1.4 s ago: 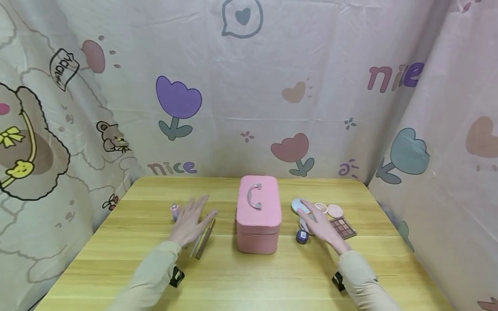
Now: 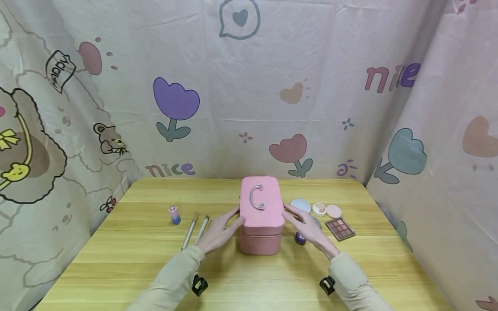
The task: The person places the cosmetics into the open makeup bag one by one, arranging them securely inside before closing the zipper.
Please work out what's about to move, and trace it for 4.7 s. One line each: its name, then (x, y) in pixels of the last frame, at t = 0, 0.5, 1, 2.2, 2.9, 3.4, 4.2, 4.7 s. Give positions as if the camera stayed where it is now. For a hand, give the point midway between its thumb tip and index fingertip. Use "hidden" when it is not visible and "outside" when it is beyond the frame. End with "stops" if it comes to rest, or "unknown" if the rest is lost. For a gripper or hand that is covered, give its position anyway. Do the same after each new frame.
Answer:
pink makeup case: (261, 216) (260, 215) (258, 215) (258, 218) (256, 219) (252, 219) stops
left hand: (237, 212) (231, 210) (231, 202) (241, 194) (223, 192) (209, 194) (199, 205) (198, 206)
right hand: (279, 209) (276, 203) (269, 197) (262, 194) (278, 212) (277, 217) (280, 218) (303, 211)

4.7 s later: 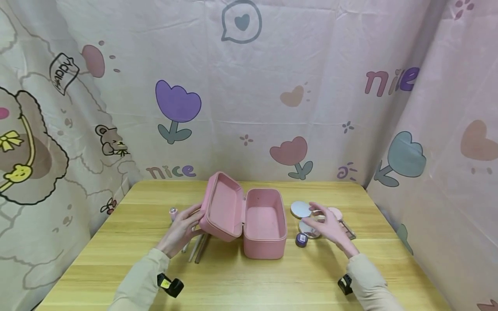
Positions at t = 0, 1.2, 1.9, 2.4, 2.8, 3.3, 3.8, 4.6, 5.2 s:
eyeshadow palette: (346, 231) (340, 231) (339, 229) (332, 213) (320, 201) (302, 190) (283, 188) (263, 197) (259, 203)
right hand: (303, 212) (339, 237) (337, 236) (330, 216) (317, 202) (298, 192) (279, 189) (257, 198) (254, 205)

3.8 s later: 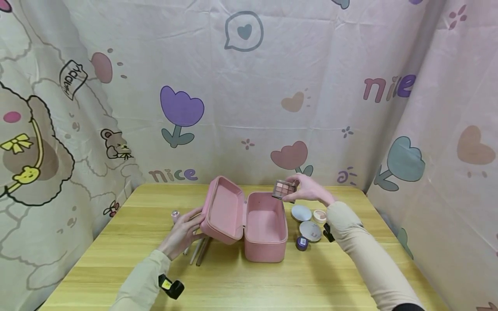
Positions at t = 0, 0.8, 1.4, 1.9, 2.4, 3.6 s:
eyeshadow palette: (284, 191) (264, 199) (260, 205) (260, 209) (259, 221) (259, 221)
right hand: (280, 192) (258, 200) (255, 207) (255, 206) (256, 201) (307, 213)

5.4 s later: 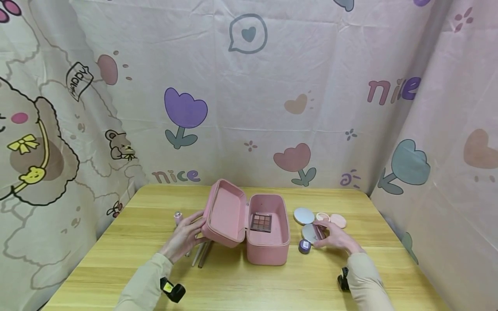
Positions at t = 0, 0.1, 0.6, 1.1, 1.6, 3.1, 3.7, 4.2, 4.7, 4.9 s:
round silver mirrored compact: (314, 233) (314, 233) (314, 233) (316, 230) (317, 224) (294, 201) (279, 199) (271, 201) (267, 203) (266, 204)
right hand: (310, 238) (310, 238) (309, 238) (312, 235) (313, 227) (289, 203) (274, 202) (267, 204) (262, 206) (261, 207)

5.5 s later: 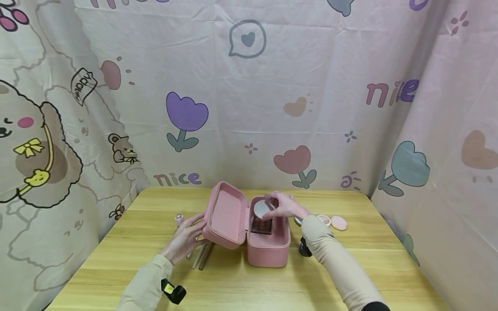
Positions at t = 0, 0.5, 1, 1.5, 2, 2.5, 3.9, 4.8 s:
round silver mirrored compact: (264, 210) (263, 221) stops
round pale blue compact: (299, 221) (299, 221) (299, 221) (299, 221) (299, 221) (304, 218) (304, 215) (303, 206)
right hand: (260, 208) (265, 203) (283, 192) (303, 195) (306, 205) (300, 217) (299, 219) (298, 207)

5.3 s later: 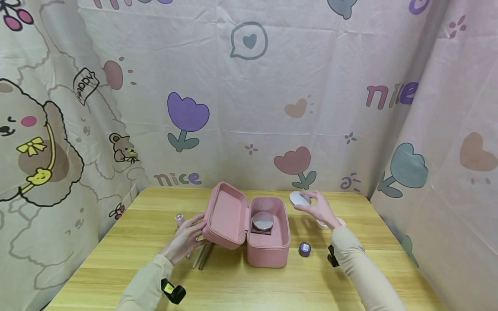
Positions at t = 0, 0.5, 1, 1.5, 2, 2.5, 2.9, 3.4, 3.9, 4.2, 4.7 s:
round pale blue compact: (300, 200) (294, 195) (286, 194) (278, 198) (271, 204) (267, 206) (266, 208) (263, 217) stops
right hand: (294, 201) (288, 197) (280, 197) (273, 200) (267, 206) (262, 210) (260, 210) (259, 208) (262, 205) (266, 204) (278, 203)

